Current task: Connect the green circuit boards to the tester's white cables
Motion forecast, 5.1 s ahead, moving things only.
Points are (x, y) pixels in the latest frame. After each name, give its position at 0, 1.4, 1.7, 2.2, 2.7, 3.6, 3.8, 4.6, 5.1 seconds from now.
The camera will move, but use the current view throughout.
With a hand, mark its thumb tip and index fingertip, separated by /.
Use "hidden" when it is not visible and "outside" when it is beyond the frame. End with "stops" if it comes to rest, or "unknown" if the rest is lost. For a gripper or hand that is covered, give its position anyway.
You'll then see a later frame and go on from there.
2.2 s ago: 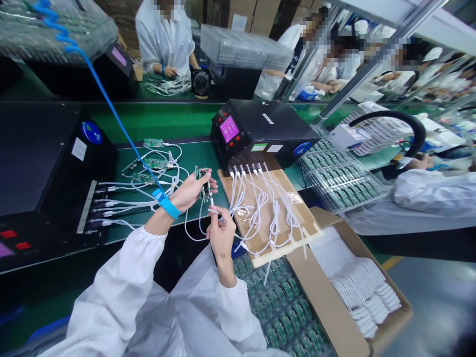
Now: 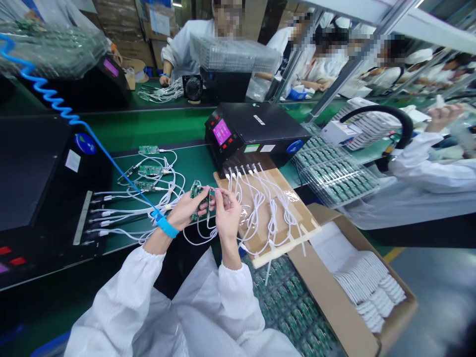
green circuit board: (210, 199) (199, 191) (200, 193) (199, 190) (204, 190) (205, 194) stops
green circuit board: hidden hidden hidden hidden hidden (224, 222) (229, 222) (239, 218) (238, 218)
white tester cable: (238, 193) (238, 193) (238, 193) (238, 193) (238, 193) (239, 204) (241, 200) stops
left hand: (214, 186)/(211, 198) (199, 176)/(197, 180) (190, 184)/(194, 180) (194, 181)/(198, 179) (192, 178)/(196, 176) (224, 211)/(222, 202) (227, 212)/(223, 200) (243, 216)/(229, 202) (241, 215)/(227, 205)
right hand: (217, 189)/(214, 191) (202, 185)/(198, 185) (208, 188)/(203, 187) (203, 191)/(199, 194) (207, 202)/(203, 197) (262, 235)/(254, 233) stops

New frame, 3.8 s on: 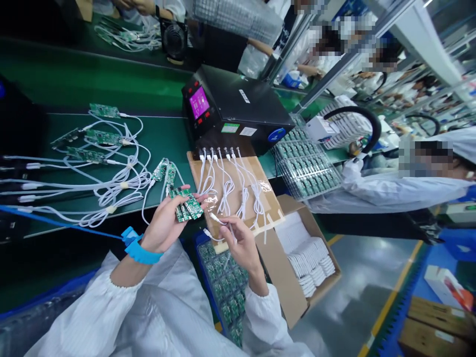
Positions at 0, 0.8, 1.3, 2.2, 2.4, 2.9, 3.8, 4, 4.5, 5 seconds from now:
green circuit board: (193, 207) (202, 205) (202, 205) (210, 212) (211, 214) (210, 215) (200, 222) (205, 223) (209, 224) hidden
green circuit board: hidden hidden hidden hidden hidden hidden (182, 232) (187, 229) (185, 227) (218, 218)
green circuit board: hidden hidden hidden hidden hidden hidden (177, 219) (184, 219) (182, 213) (208, 210)
left hand: (191, 197)/(190, 183) (206, 203)/(194, 186) (204, 202)/(192, 189) (213, 204)/(210, 200) (214, 207)/(211, 201) (216, 208)/(215, 202) (196, 214)/(194, 209) (201, 216)/(199, 211) (193, 210)/(192, 201) (225, 205)/(215, 193)
right hand: (223, 227)/(218, 222) (225, 223)/(221, 222) (224, 224)/(221, 221) (222, 205)/(211, 205) (223, 206)/(212, 206) (221, 209)/(212, 210) (227, 254)/(217, 241) (232, 251)/(223, 250) (233, 244)/(229, 238) (227, 241)/(224, 237)

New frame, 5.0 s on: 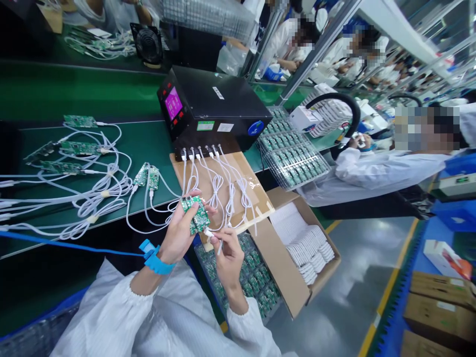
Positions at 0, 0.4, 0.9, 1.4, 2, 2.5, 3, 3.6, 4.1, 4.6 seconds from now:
green circuit board: (199, 216) (200, 217) (204, 214) (209, 215) (216, 216) (217, 218) (217, 218) (209, 221) (216, 229) (208, 225)
green circuit board: (189, 209) (189, 209) (191, 211) (196, 212) (202, 212) (204, 212) (205, 212) (197, 213) (199, 223) (193, 221)
right hand: (213, 238)/(210, 235) (215, 236)/(211, 234) (218, 232)/(215, 231) (221, 229)/(224, 224) (222, 206)/(217, 204) (225, 207)/(219, 205) (227, 209)/(218, 207) (243, 221)/(236, 210) (242, 229)/(235, 225) (249, 227)/(247, 223)

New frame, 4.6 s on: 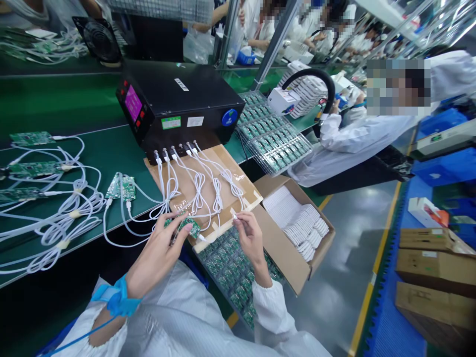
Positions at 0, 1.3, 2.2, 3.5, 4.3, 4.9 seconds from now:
green circuit board: (175, 227) (195, 197) (196, 201) (222, 197) (226, 199) (222, 210)
white tester cable: (217, 200) (219, 197) (219, 195) (214, 177) (212, 177) (211, 190)
left hand: (191, 225)/(192, 215) (185, 179)/(196, 181) (188, 187)/(189, 195) (222, 189)/(219, 186) (229, 190)/(222, 188) (163, 139)/(166, 136)
right hand: (237, 221)/(234, 218) (212, 218)/(208, 217) (214, 216)/(209, 214) (227, 187)/(226, 185) (228, 189)/(229, 186) (229, 196)/(232, 194)

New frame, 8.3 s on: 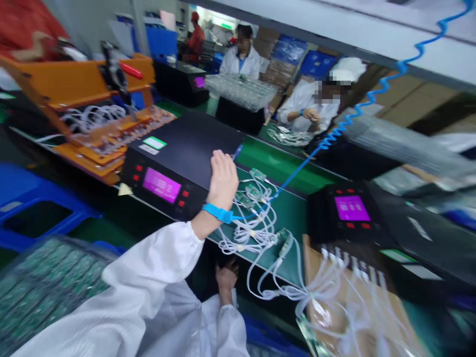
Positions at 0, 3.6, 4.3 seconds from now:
left hand: (232, 173)/(227, 154) (239, 177)/(228, 151) (242, 180)/(231, 153)
right hand: (221, 262)/(234, 260) (336, 272)/(327, 269) (339, 272)/(328, 270)

